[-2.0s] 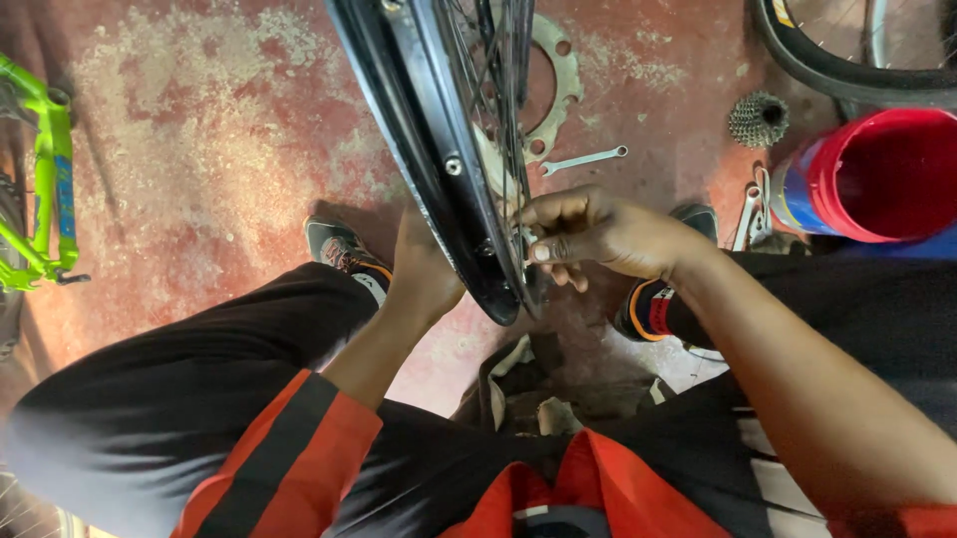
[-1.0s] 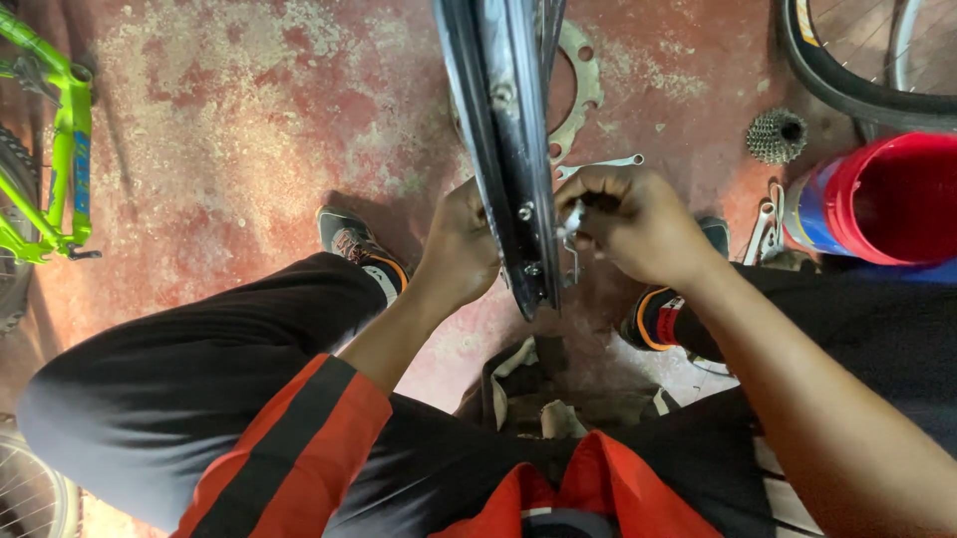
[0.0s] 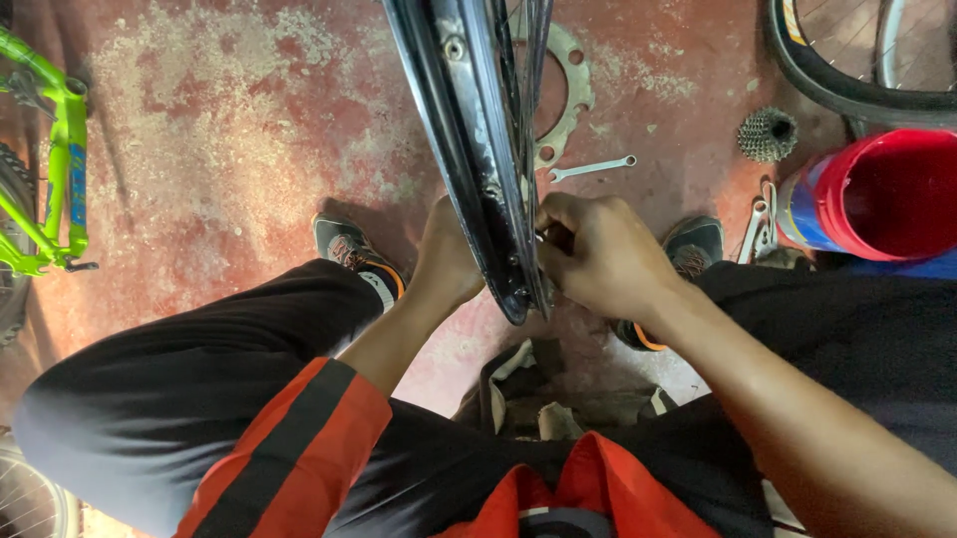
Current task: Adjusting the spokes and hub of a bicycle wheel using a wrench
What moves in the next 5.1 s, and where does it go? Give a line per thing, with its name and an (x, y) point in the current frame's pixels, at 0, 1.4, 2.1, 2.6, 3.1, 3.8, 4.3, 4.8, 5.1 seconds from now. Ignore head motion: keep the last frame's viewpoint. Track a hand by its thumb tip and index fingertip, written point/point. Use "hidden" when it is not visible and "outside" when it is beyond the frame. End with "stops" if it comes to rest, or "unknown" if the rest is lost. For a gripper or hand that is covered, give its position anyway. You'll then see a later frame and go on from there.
black bicycle wheel without tire: (478, 149) (464, 142) (485, 144) (473, 140) (481, 141) (472, 144) (452, 134) (496, 144) (494, 143)
small silver spoke wrench: (540, 236) (560, 175) (539, 224) (535, 215) (537, 223) (538, 225) (528, 220) (550, 189) (570, 166)
left hand: (520, 224)/(519, 223) (486, 223)/(486, 212) (509, 222)/(508, 210) (519, 222)/(514, 206) (525, 222)/(517, 202) (545, 208)/(530, 182) (561, 238)/(541, 203) (543, 237)/(521, 195) (545, 239)/(527, 214)
right hand: (544, 254)/(544, 246) (577, 192)/(569, 174) (535, 239)/(534, 217) (532, 228)/(534, 208) (529, 247)/(525, 223) (540, 244)/(562, 226) (542, 226)/(544, 219) (553, 198)/(555, 188) (565, 186)/(584, 184)

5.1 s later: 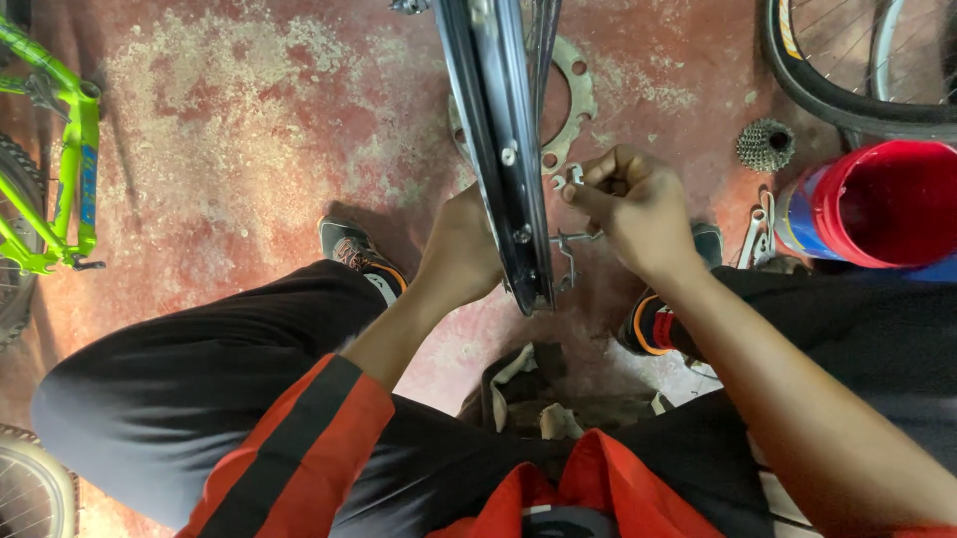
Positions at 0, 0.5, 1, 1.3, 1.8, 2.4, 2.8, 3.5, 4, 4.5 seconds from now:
black bicycle wheel without tire: (505, 149) (496, 151) (516, 152) (534, 153) (529, 156) (527, 156) (521, 156) stops
left hand: (552, 241)/(535, 219) (553, 222)/(542, 220) (494, 184)/(513, 200) (453, 159)/(485, 171) (486, 175)/(489, 164) (507, 182)/(507, 116) (503, 178)/(499, 106) (485, 177)/(499, 196) (505, 190)/(519, 208) (503, 194)/(518, 204)
right hand: (571, 194)/(589, 192) (565, 195)/(586, 175) (572, 192)/(591, 167) (581, 199)/(591, 172) (573, 198)/(584, 178) (570, 198)/(581, 179) stops

